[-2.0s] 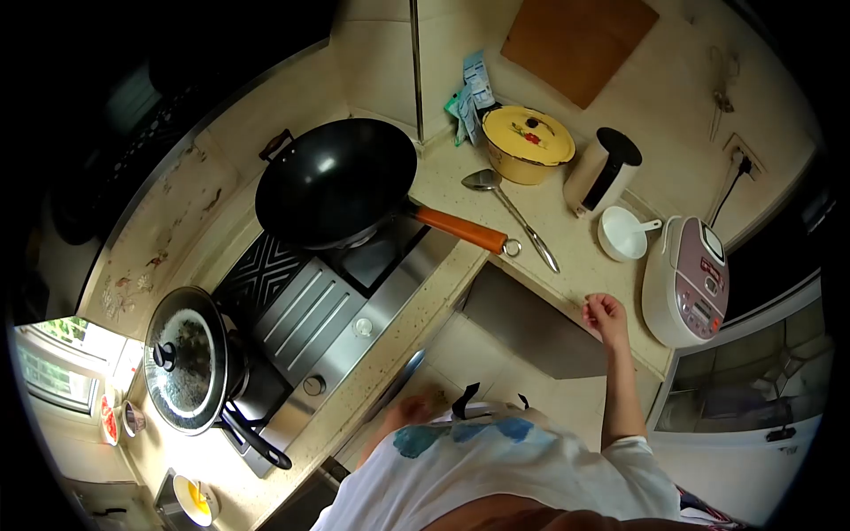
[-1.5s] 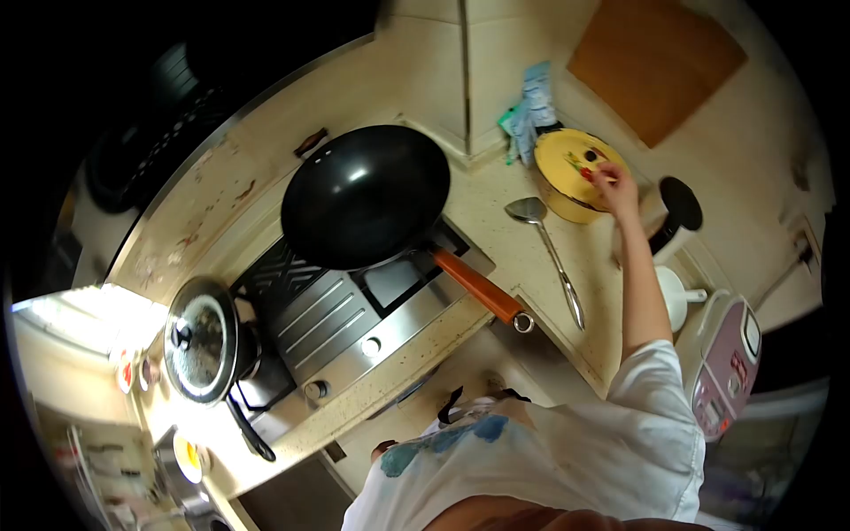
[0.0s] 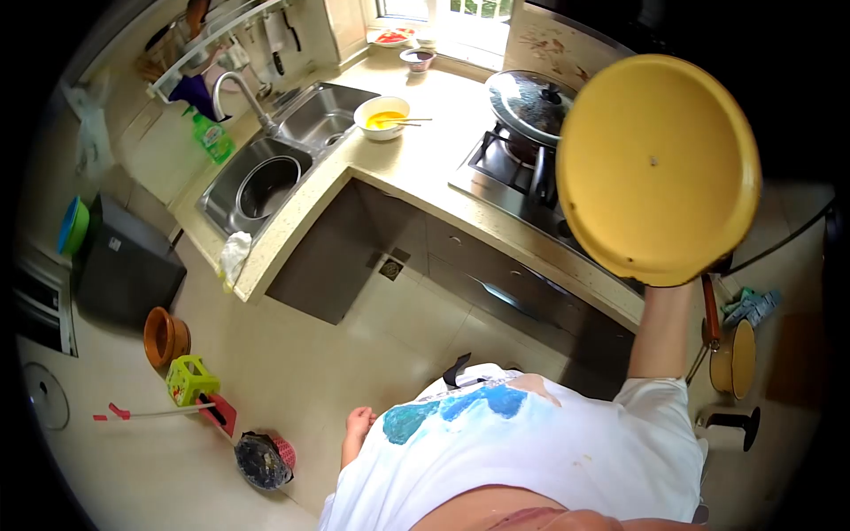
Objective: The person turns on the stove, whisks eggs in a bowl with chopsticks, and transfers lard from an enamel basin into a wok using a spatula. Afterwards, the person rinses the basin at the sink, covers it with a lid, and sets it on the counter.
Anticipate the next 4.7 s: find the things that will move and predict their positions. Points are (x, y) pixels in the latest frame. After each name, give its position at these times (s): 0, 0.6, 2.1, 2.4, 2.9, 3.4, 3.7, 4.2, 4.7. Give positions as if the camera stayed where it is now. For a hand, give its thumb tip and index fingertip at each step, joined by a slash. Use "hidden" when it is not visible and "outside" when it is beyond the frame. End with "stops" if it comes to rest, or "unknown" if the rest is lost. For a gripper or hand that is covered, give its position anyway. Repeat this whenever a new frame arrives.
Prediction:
yellow enamel lid with flower pattern: (657, 169) (335, 194) (241, 166) (244, 166) stops
left hand: (370, 409)/(370, 408) (306, 271)/(314, 259) (226, 190)/(228, 189) (229, 187)/(230, 192) (213, 190)/(210, 198) (252, 148)/(261, 155) (396, 209)/(399, 211) (506, 347)/(515, 338) (609, 355)/(615, 351)
right hand: (682, 186)/(669, 168) (343, 169)/(328, 172) (340, 173)/(337, 177) (334, 175)/(331, 179) (338, 181)/(336, 187) (381, 208)/(382, 214) (494, 304)/(490, 308) (620, 412)/(616, 409) (684, 412)/(680, 412)

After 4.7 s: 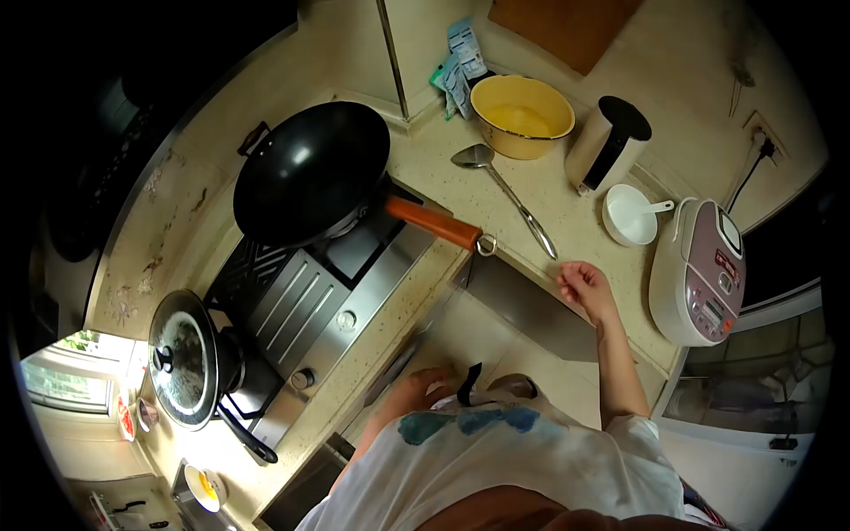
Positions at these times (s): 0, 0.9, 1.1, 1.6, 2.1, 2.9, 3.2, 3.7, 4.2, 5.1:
yellow enamel basin: (522, 115) (518, 110) (513, 96) (537, 170) (526, 304) (387, 405) (391, 405) (384, 400) (326, 412) (252, 330)
metal spatula: (507, 194) (507, 194) (507, 194) (507, 194) (507, 194) (502, 187) (504, 182) (538, 170) (478, 208) (351, 261)
left hand: (449, 390)/(448, 374) (480, 398)/(463, 386) (485, 406)/(472, 392) (483, 393)/(472, 378) (474, 394)/(468, 371) (407, 470)/(405, 450) (412, 470)/(404, 449) (405, 469)/(399, 446) (346, 486)/(342, 459) (259, 405)/(266, 379)
right hand: (566, 266)/(562, 266) (535, 138)/(526, 137) (538, 130)/(529, 128) (578, 217)/(560, 212) (584, 346)/(568, 334) (529, 230)/(540, 228) (537, 226)/(545, 221) (584, 222)/(572, 234) (628, 302)/(613, 329) (368, 223)/(402, 229)

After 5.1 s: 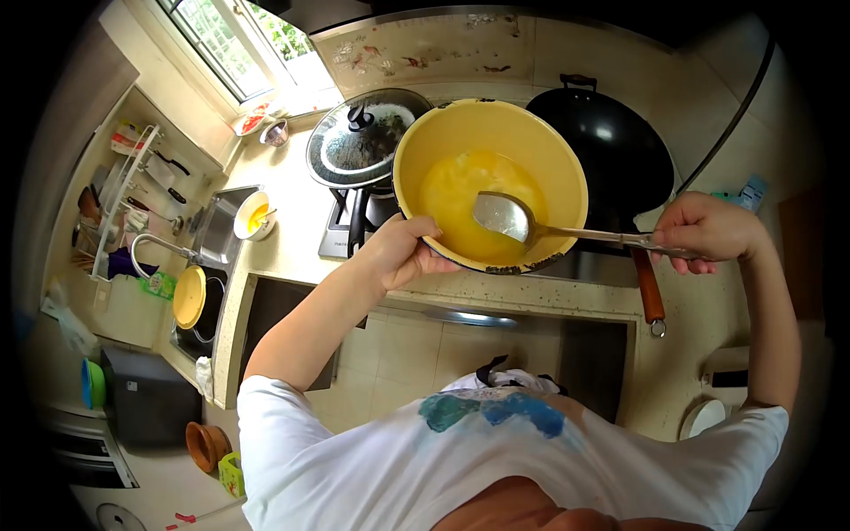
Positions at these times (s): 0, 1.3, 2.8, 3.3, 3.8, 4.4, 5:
yellow enamel basin: (490, 186) (482, 100) (485, 120) (483, 128) (484, 131) (484, 122) (487, 121)
metal spatula: (584, 234) (645, 119) (666, 116) (584, 142) (577, 167) (622, 118) (654, 151)
left hand: (439, 228)/(457, 221) (451, 123)/(460, 128) (450, 150)/(461, 152) (445, 161)/(458, 159) (443, 163)/(457, 161) (445, 153)/(456, 151) (447, 156)/(457, 157)
right hand: (661, 239)/(668, 264) (707, 132)/(704, 151) (730, 152)/(718, 169) (656, 153)/(660, 171) (644, 160)/(645, 181) (701, 138)/(693, 157) (697, 191)/(699, 189)

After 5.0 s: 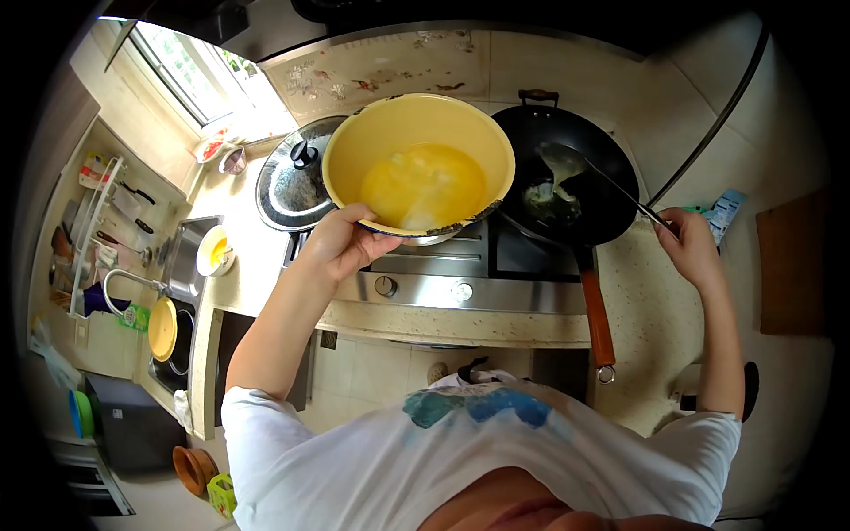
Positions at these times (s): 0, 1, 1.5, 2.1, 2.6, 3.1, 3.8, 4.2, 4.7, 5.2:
yellow enamel lid with flower pattern: (162, 328) (162, 328) (162, 328) (162, 328) (162, 328) (162, 328) (162, 328) (162, 328) (157, 333) (135, 343)
yellow enamel basin: (418, 167) (211, 320) (175, 440) (178, 460) (169, 456) (154, 442) (151, 442) (152, 442) (155, 417) (154, 414)
metal spatula: (612, 185) (605, 224) stops
white and yellow dishcloth: (182, 409) (182, 409) (182, 409) (182, 409) (182, 409) (134, 398) (155, 402) (167, 405) stops
left hand: (374, 212)/(389, 208) (198, 387)/(224, 366) (193, 484)/(196, 465) (197, 492)/(198, 478) (183, 480)/(185, 472) (165, 471)/(167, 461) (161, 468)/(163, 460) (161, 467)/(162, 460) (162, 445)/(165, 437) (163, 440)/(165, 433)
right hand: (661, 228)/(663, 223) (648, 252)/(659, 239) (340, 420)/(342, 417) (214, 362)/(225, 361) (169, 399)/(161, 397) (135, 397)/(139, 404) (158, 404)/(155, 399) (171, 339)/(180, 341) (165, 327)/(165, 322) (145, 332)/(142, 329)

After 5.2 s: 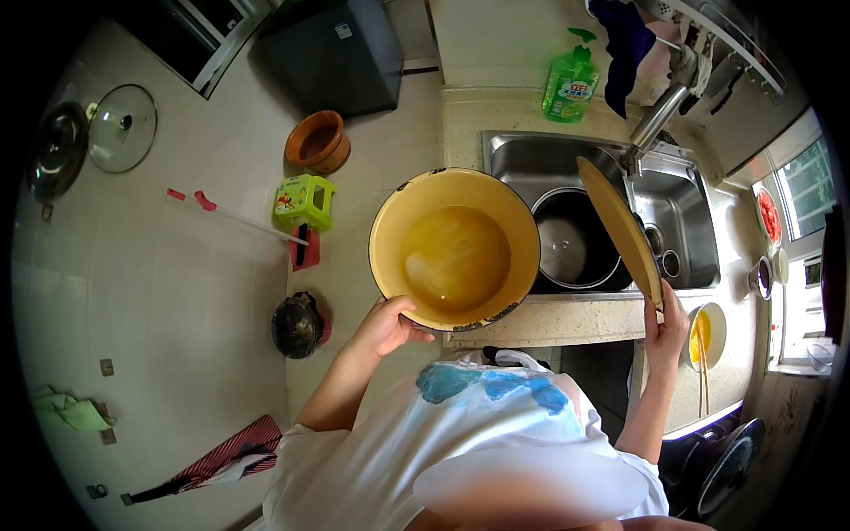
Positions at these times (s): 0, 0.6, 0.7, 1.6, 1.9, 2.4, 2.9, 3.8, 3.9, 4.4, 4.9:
yellow enamel lid with flower pattern: (620, 232) (477, 249) (474, 254) (475, 239) (474, 239) (477, 240) (487, 266) outside outside outside outside
yellow enamel basin: (454, 250) (467, 239) (471, 239) (475, 243) (474, 243) (473, 244) (479, 263) outside outside outside outside
left hand: (413, 302)/(427, 289) (404, 274)/(419, 264) (407, 275)/(422, 263) (395, 269)/(418, 258) (406, 257)/(404, 256) (404, 249)/(409, 254) (381, 243)/(397, 238) outside outside outside outside
right hand: (655, 297)/(658, 285) (551, 300)/(554, 294) (543, 307)/(544, 300) (545, 239)/(550, 226) (541, 243)/(544, 242) (543, 241)/(542, 244) (568, 300)/(564, 296) outside outside outside outside

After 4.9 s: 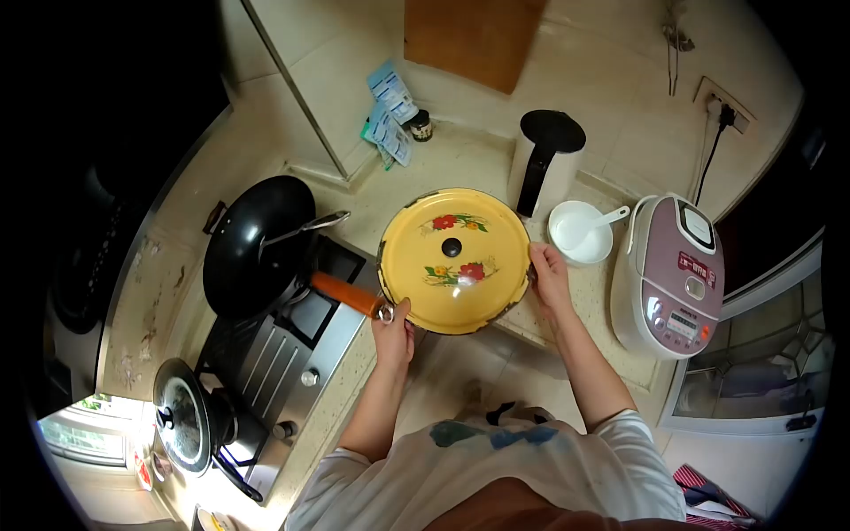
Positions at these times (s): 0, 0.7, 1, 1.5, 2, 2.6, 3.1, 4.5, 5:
yellow enamel lid with flower pattern: (454, 259) (462, 155) (475, 146) (472, 147) (472, 147) (472, 147) hidden hidden hidden
yellow enamel basin: (454, 264) (465, 178) (480, 169) (476, 177) (476, 177) (476, 177) hidden hidden hidden
left hand: (407, 300)/(405, 295) (437, 183)/(436, 181) (454, 171)/(452, 170) (490, 252)/(486, 260) (468, 443)/(467, 449) outside outside outside outside
right hand: (534, 247)/(529, 253) (561, 349)/(557, 347) (560, 356)/(555, 357) (568, 361)/(570, 366) (520, 369)/(521, 384) (437, 458)/(446, 454) (395, 481)/(403, 471) outside outside

